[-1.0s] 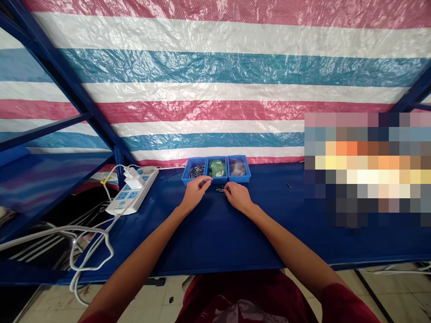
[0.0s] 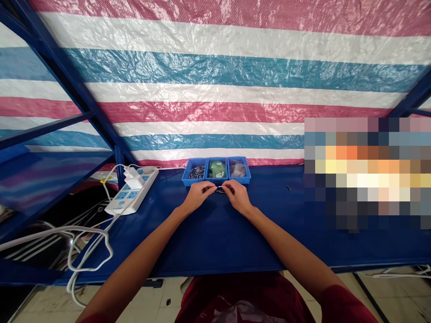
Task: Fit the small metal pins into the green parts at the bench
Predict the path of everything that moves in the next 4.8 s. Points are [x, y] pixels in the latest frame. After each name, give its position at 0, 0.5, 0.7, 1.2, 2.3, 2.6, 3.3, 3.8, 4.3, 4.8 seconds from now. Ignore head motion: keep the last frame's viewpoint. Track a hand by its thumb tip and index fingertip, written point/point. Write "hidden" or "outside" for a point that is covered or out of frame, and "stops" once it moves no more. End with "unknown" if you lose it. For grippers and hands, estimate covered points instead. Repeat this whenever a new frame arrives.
left hand: [217, 188]/[216, 192] [216, 185]/[214, 189] [219, 192]/[217, 194] [215, 187]/[213, 194] [212, 182]/[212, 185] [215, 185]/[214, 188] [211, 180]/[212, 180] [216, 186]/[216, 179] [217, 187]/[216, 185] [215, 184]/[213, 193]

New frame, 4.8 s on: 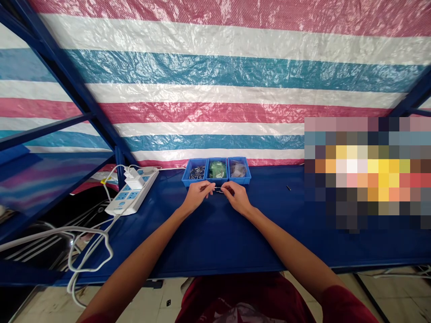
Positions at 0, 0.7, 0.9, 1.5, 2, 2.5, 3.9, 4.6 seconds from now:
small bunch of metal pins: [218, 188] [218, 186] [217, 187] [217, 189] [217, 190] [200, 176] hidden hidden
left hand: [215, 184]/[213, 194] [214, 183]/[212, 184] [214, 183]/[212, 185] [216, 187]/[217, 183] [216, 186]/[218, 186] [203, 174]/[200, 186] [213, 184]/[215, 187] [216, 189]/[216, 192]
right hand: [222, 188]/[221, 191] [225, 185]/[221, 190] [225, 185]/[221, 190] [219, 192]/[217, 190] [220, 191]/[218, 194] [228, 184]/[224, 184] [230, 190]/[228, 191] [222, 189]/[220, 186]

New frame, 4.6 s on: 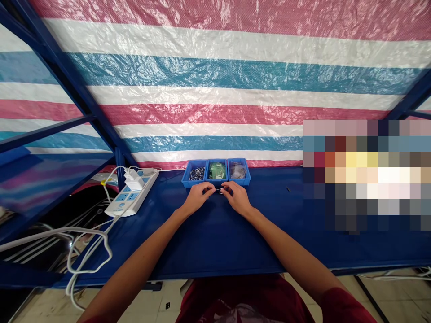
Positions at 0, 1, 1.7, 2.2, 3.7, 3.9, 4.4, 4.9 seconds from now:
left hand: [216, 190]/[216, 193] [216, 189]/[215, 190] [215, 187]/[216, 189] [217, 190]/[216, 194] [210, 180]/[209, 183] [212, 182]/[215, 183] [215, 187]/[215, 176] [218, 191]/[215, 169]

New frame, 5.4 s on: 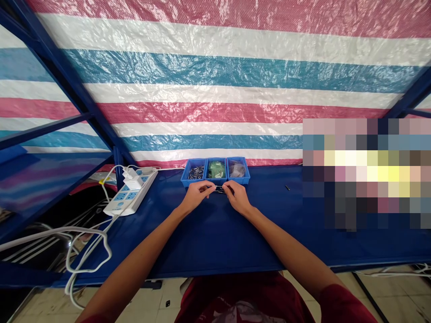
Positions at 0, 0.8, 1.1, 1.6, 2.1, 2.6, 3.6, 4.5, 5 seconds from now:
small bunch of metal pins: [219, 187] [219, 187] [219, 187] [220, 187] [215, 185] [216, 190] [217, 186] [217, 187] [199, 174]
left hand: [216, 188]/[215, 188] [215, 186]/[215, 185] [213, 181]/[210, 184] [216, 188]/[217, 188] [213, 185]/[217, 180] [216, 188]/[218, 180] [212, 183]/[212, 184] [214, 186]/[215, 188] [200, 172]/[200, 178]

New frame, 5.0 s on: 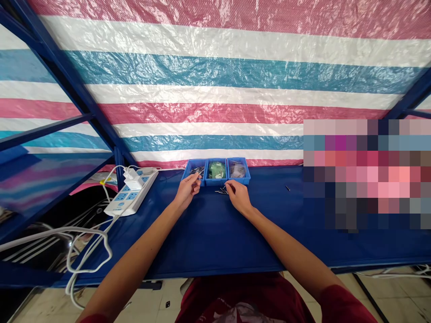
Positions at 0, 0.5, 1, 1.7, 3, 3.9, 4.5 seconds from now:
left hand: [201, 173]/[201, 179] [200, 173]/[199, 179] [203, 174]/[205, 177] [214, 191]/[215, 193] [216, 188]/[215, 194] [218, 190]/[215, 199] [216, 189]/[216, 192]
right hand: [227, 185]/[223, 186] [226, 186]/[222, 190] [224, 192]/[224, 192] [225, 193]/[224, 194] [222, 188]/[221, 190] stops

